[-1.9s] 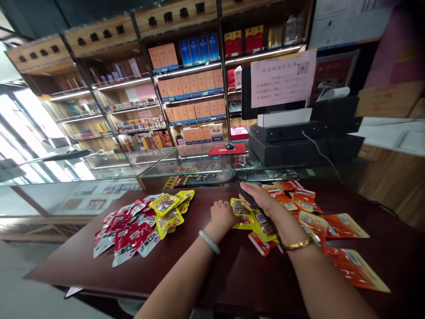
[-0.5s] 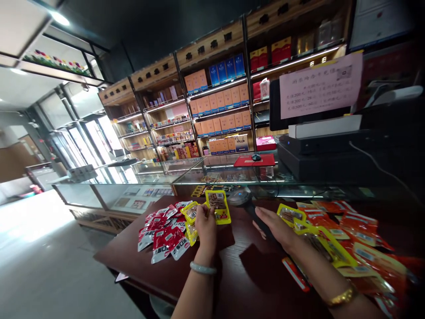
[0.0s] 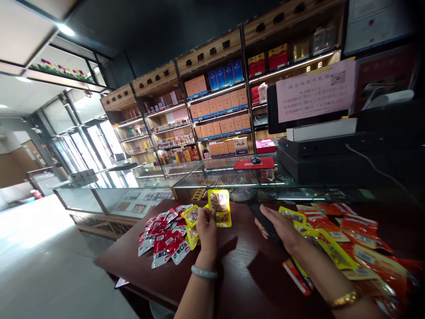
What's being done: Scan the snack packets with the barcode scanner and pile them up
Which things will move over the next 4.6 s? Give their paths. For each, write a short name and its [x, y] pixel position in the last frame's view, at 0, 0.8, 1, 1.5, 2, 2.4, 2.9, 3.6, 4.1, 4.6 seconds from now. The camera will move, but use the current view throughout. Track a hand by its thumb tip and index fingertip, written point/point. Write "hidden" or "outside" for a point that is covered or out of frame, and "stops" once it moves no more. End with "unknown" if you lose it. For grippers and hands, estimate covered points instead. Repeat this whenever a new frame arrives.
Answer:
black handheld barcode scanner: [258, 211] [258, 212] [254, 210] [258, 205] [306, 236] [361, 273] [263, 272] [232, 261] [303, 265] [365, 283]
yellow snack packet: [220, 208] [221, 209] [206, 212] [192, 222] [183, 236] stops
yellow snack packet: [331, 249] [331, 249] [331, 249] [331, 249] [331, 249] [307, 238] [238, 223] [193, 225] stops
yellow snack packet: hidden hidden hidden hidden hidden hidden [312, 248] [312, 248] [312, 248] [308, 239]
left hand: [213, 211]/[211, 217] [214, 211]/[212, 217] [200, 214]/[198, 216] [193, 223]/[186, 225] [274, 233]/[267, 229] [278, 228]/[279, 233] [227, 229]/[227, 235] [186, 235]/[181, 230] [265, 245]/[262, 234] [301, 247]/[295, 238]

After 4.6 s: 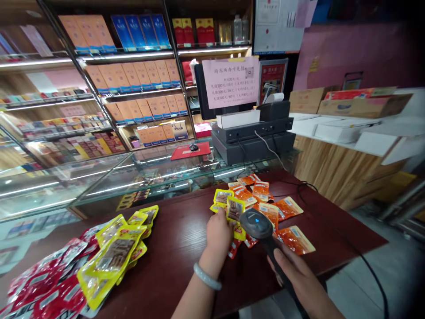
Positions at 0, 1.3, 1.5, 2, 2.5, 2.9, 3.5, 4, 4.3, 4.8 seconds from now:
black handheld barcode scanner: [264, 237] [177, 272] [183, 269] [226, 244] [250, 236] [225, 235] [180, 257] [200, 258] [240, 243] [264, 239]
yellow snack packet: [235, 214] [137, 281] [147, 275] [140, 288] stops
small yellow snack packet: [223, 198] [223, 198] [223, 198] [223, 198] [222, 204] [193, 228] [130, 244] [111, 235] [114, 246] [114, 246]
small orange snack packet: hidden hidden hidden hidden hidden hidden hidden hidden [226, 250] [232, 264]
left hand: [231, 223]/[227, 218] [123, 295]/[114, 280] [143, 291]/[149, 271] [200, 230]/[198, 219] [221, 208]/[214, 203] [192, 232]/[185, 230] [126, 253]/[118, 251] [134, 235]/[119, 227] [222, 250]/[211, 235] [234, 259]/[220, 245]
right hand: [275, 247]/[266, 242] [180, 282]/[182, 271] [190, 277]/[187, 266] [236, 253]/[226, 245] [260, 245]/[249, 241] [232, 248]/[226, 246] [185, 269]/[183, 263] [206, 268]/[199, 258] [248, 253]/[241, 248] [273, 253]/[265, 250]

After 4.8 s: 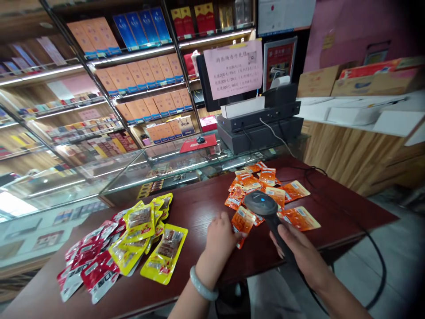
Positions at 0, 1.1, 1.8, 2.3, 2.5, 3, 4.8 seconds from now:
black handheld barcode scanner: [269, 215] [219, 181] [230, 173] [225, 178] [219, 187] [218, 189] [231, 174]
small orange snack packet: [240, 237] [187, 195] [196, 208] stops
small orange snack packet: hidden [227, 202] [240, 195] [208, 199] [195, 201] [190, 203] hidden
left hand: [242, 234]/[229, 223] [190, 202]/[184, 197] [246, 204]/[234, 196] unknown
right hand: [277, 225]/[270, 225] [222, 182]/[225, 191] [233, 172]/[237, 180] [228, 179]/[229, 187] [222, 188]/[219, 191] [221, 191]/[218, 193] [234, 175]/[237, 182]

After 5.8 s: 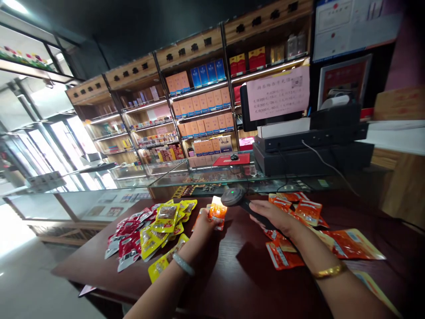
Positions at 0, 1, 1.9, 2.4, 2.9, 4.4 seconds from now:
black handheld barcode scanner: [244, 204] [281, 187] [239, 246] [227, 244] [258, 253] [233, 261]
small orange snack packet: hidden [275, 208] [232, 213] [207, 215] [207, 210] [205, 215]
orange snack packet: hidden hidden [291, 254] [291, 254] [291, 254] [202, 230]
left hand: [218, 220]/[213, 214] [279, 211]/[265, 207] unknown
right hand: [248, 204]/[248, 212] [282, 185]/[284, 197] [246, 260]/[244, 248] [229, 252]/[228, 246] [262, 266]/[260, 251] [240, 275]/[238, 266]

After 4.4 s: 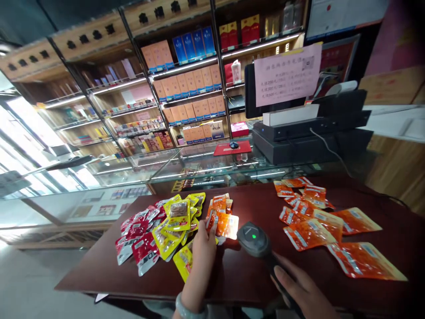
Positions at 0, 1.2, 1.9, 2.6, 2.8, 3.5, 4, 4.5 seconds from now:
black handheld barcode scanner: [263, 251] [343, 263] [277, 252] [318, 255] [318, 256] [316, 257] [272, 255] [313, 255]
orange snack packet: [223, 225] [222, 237] stops
orange snack packet: [309, 234] [307, 222] [236, 226] [219, 217] [219, 217] [219, 217] hidden hidden
orange snack packet: hidden hidden [298, 218] [298, 218] [302, 216] [261, 221] [214, 214] [219, 211]
left hand: [212, 225]/[211, 226] [289, 236]/[285, 226] [233, 234]/[226, 225] [265, 222]/[258, 208] [292, 214]/[281, 209] [246, 218]/[240, 221] [206, 219]/[203, 219] [254, 223]/[250, 217]
right hand: [277, 264]/[266, 253] [370, 283]/[347, 270] [294, 265]/[281, 253] [344, 276]/[320, 258] unknown

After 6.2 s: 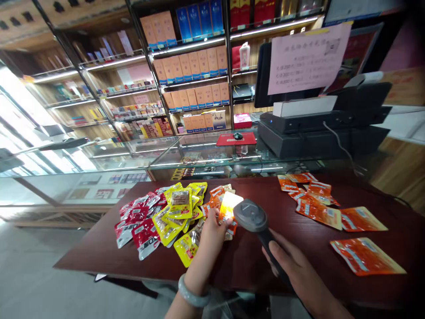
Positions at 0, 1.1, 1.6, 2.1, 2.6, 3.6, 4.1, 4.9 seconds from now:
black handheld barcode scanner: [259, 227] [354, 258] [422, 280] [320, 252] [279, 238] [380, 252] [336, 242] [252, 226]
orange snack packet: [227, 209] [218, 207] [218, 207] [218, 207] hidden hidden hidden hidden
large orange snack packet: [366, 256] [366, 256] [339, 234] [273, 222] [220, 204] [224, 203] [224, 203] hidden
orange snack packet: [319, 212] [319, 212] [319, 212] [319, 212] [319, 212] [318, 204] [279, 210] [216, 207]
left hand: [229, 220]/[221, 216] [297, 225]/[293, 215] [336, 247]/[327, 233] [273, 233]/[266, 225] [220, 211]/[215, 208] [314, 209]/[306, 194] [274, 215]/[268, 209] [206, 210]/[201, 199]
right hand: [271, 238]/[260, 230] [377, 278]/[349, 255] outside/[415, 280] [347, 271]/[321, 253] [295, 252]/[280, 239] [412, 272]/[372, 252] [362, 260]/[333, 244] [262, 236]/[251, 228]

